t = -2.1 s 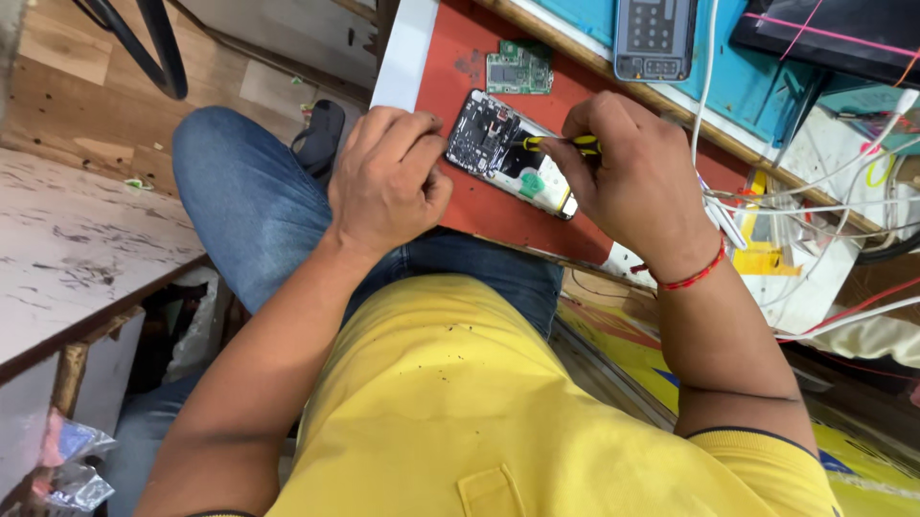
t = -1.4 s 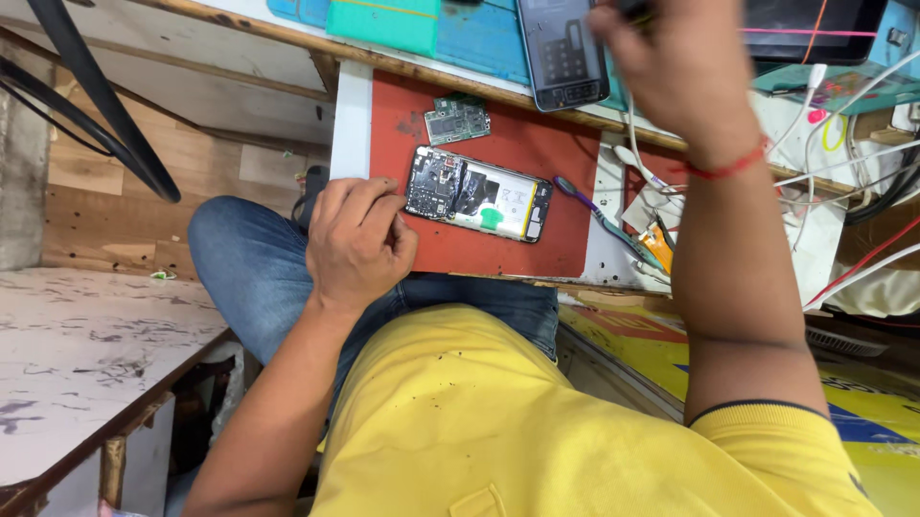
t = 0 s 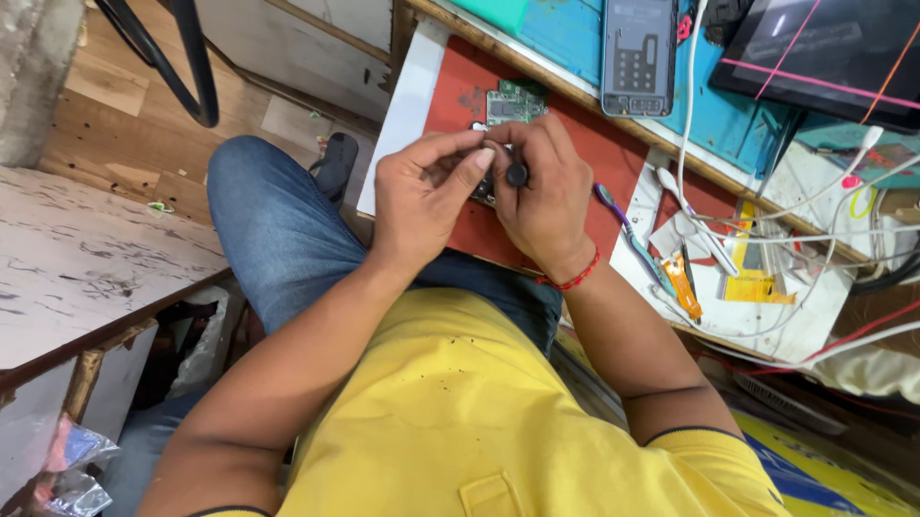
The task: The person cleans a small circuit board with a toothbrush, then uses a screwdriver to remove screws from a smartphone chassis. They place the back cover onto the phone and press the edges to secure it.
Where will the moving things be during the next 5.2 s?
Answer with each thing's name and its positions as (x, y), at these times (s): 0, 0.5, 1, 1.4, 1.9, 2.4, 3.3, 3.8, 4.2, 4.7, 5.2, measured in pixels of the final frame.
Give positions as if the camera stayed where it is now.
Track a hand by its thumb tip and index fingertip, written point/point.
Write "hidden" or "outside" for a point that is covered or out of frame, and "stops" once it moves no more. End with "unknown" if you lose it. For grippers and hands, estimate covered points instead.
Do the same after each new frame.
black and yellow screwdriver: (516, 174) (549, 203) (576, 180) (530, 163) (490, 164) (488, 174) (557, 120) (555, 117) (562, 115) (580, 121) (555, 134)
left hand: (487, 155)/(489, 132) (483, 142)/(495, 131) (501, 148)/(514, 149) (478, 149)/(490, 155) (448, 215)/(450, 183) (448, 214)/(449, 183) (463, 215)/(457, 176) (470, 169)/(452, 163) (462, 157)/(446, 160) (475, 139)/(461, 143) (472, 138)/(475, 159)
right hand: (495, 146)/(497, 138) (508, 185)/(498, 137) (518, 158)/(518, 139) (499, 151)/(506, 141) (477, 162)/(474, 154) (485, 167)/(467, 160) (543, 120)/(563, 99) (542, 124)/(619, 74) (542, 126)/(622, 78) (564, 129)/(642, 93) (523, 141)/(530, 110)

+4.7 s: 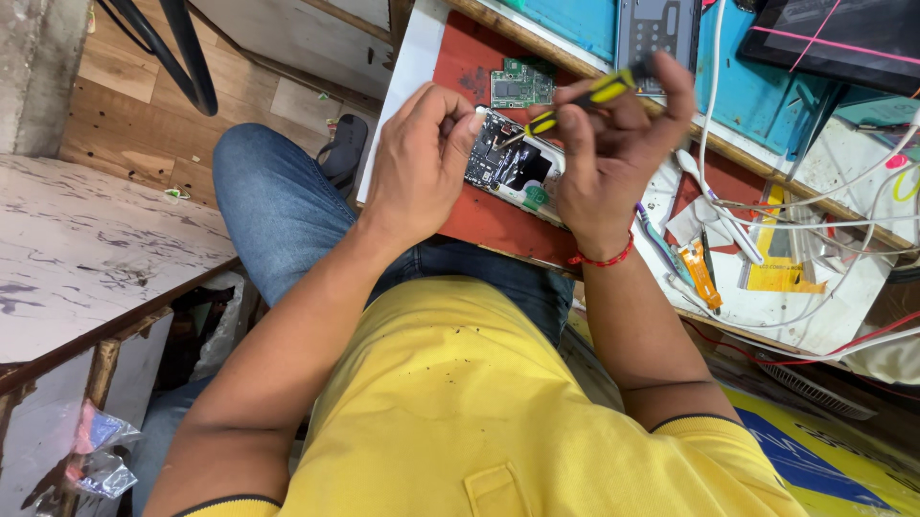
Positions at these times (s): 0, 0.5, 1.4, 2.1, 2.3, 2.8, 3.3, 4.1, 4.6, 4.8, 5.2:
black and yellow screwdriver: (586, 101) (560, 115) (473, 97) (481, 77) (473, 79) (493, 96) (494, 142) (499, 143) (607, 106) (572, 114) (558, 99)
left hand: (475, 121)/(461, 126) (473, 120)/(476, 142) (453, 150)/(436, 156) (460, 170)/(447, 168) (461, 171)/(447, 167) (459, 173)/(448, 166) (461, 175)/(455, 159) (458, 183)/(453, 163) (460, 182)/(456, 157) (462, 178)/(452, 144) (462, 177)/(456, 152)
right hand: (570, 109)/(654, 69) (526, 123)/(533, 90) (471, 106)/(479, 85) (466, 85)/(474, 69) (461, 87)/(469, 74) (471, 104)/(482, 85) (488, 152)/(480, 131) (488, 154)/(476, 134) (583, 96)/(574, 101) (545, 109)/(567, 70) (535, 112)/(618, 68)

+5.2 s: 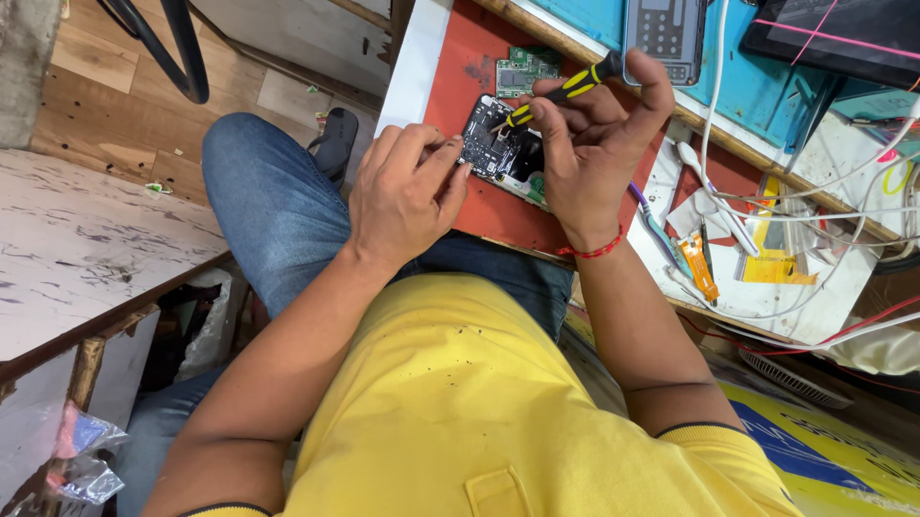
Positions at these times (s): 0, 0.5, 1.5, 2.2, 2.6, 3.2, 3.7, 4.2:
black and yellow screwdriver: (566, 90) (553, 103) (566, 103) (553, 110) (545, 115) (541, 121) (542, 121) (536, 129)
right hand: (542, 104)/(628, 61) (531, 111)/(596, 93) (549, 107)/(620, 92) (531, 115)/(601, 100) (525, 119)/(592, 107) (521, 128)/(586, 115) (523, 129)/(590, 118) (512, 133)/(574, 124)

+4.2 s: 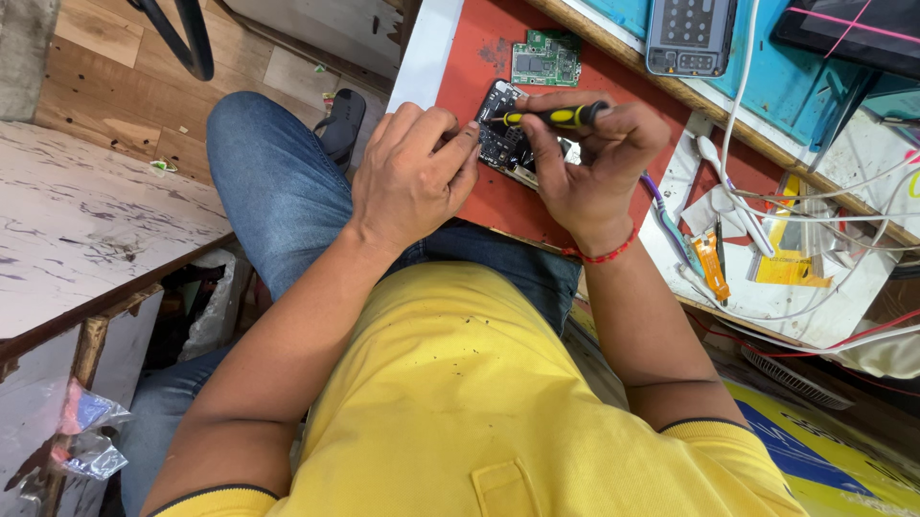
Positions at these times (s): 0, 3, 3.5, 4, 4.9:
black and yellow screwdriver: (552, 116) hidden (594, 74) (594, 60) (594, 31)

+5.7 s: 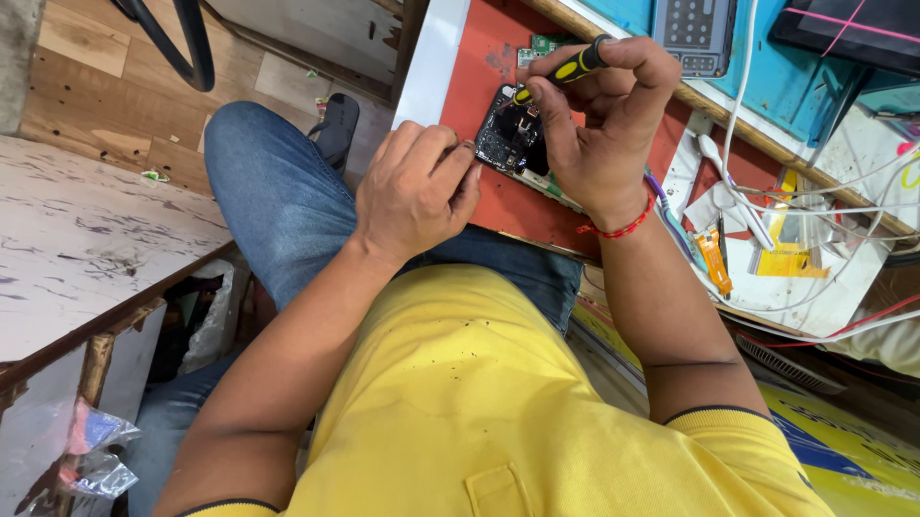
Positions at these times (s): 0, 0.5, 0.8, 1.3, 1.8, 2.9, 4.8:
black and yellow screwdriver: (561, 73) (559, 78) (558, 78) (571, 74) (564, 80) (514, 99) hidden
left hand: (476, 169)/(470, 152) (477, 169)/(475, 142) (479, 169)/(494, 119) (479, 167)/(493, 120) (481, 166)/(491, 130) (472, 165)/(477, 133) (484, 170)/(490, 139)
right hand: (540, 85)/(603, 56) (538, 86)/(601, 61) (537, 88)/(601, 61) (549, 85)/(617, 64) (543, 88)/(607, 67) (513, 95)/(525, 48) unknown

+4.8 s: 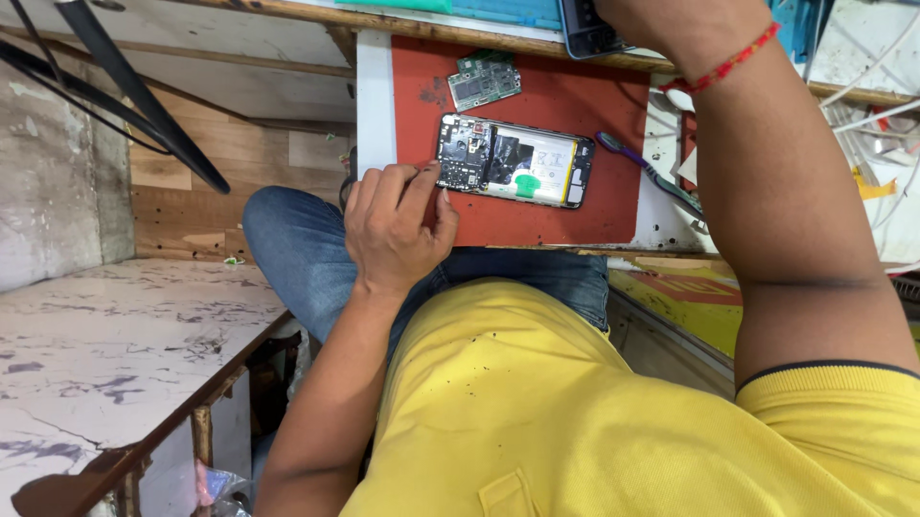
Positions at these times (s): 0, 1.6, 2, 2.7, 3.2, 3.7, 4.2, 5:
black and yellow screwdriver: hidden outside (470, 110) (475, 104) (470, 103) (471, 100) (474, 107) (481, 135)

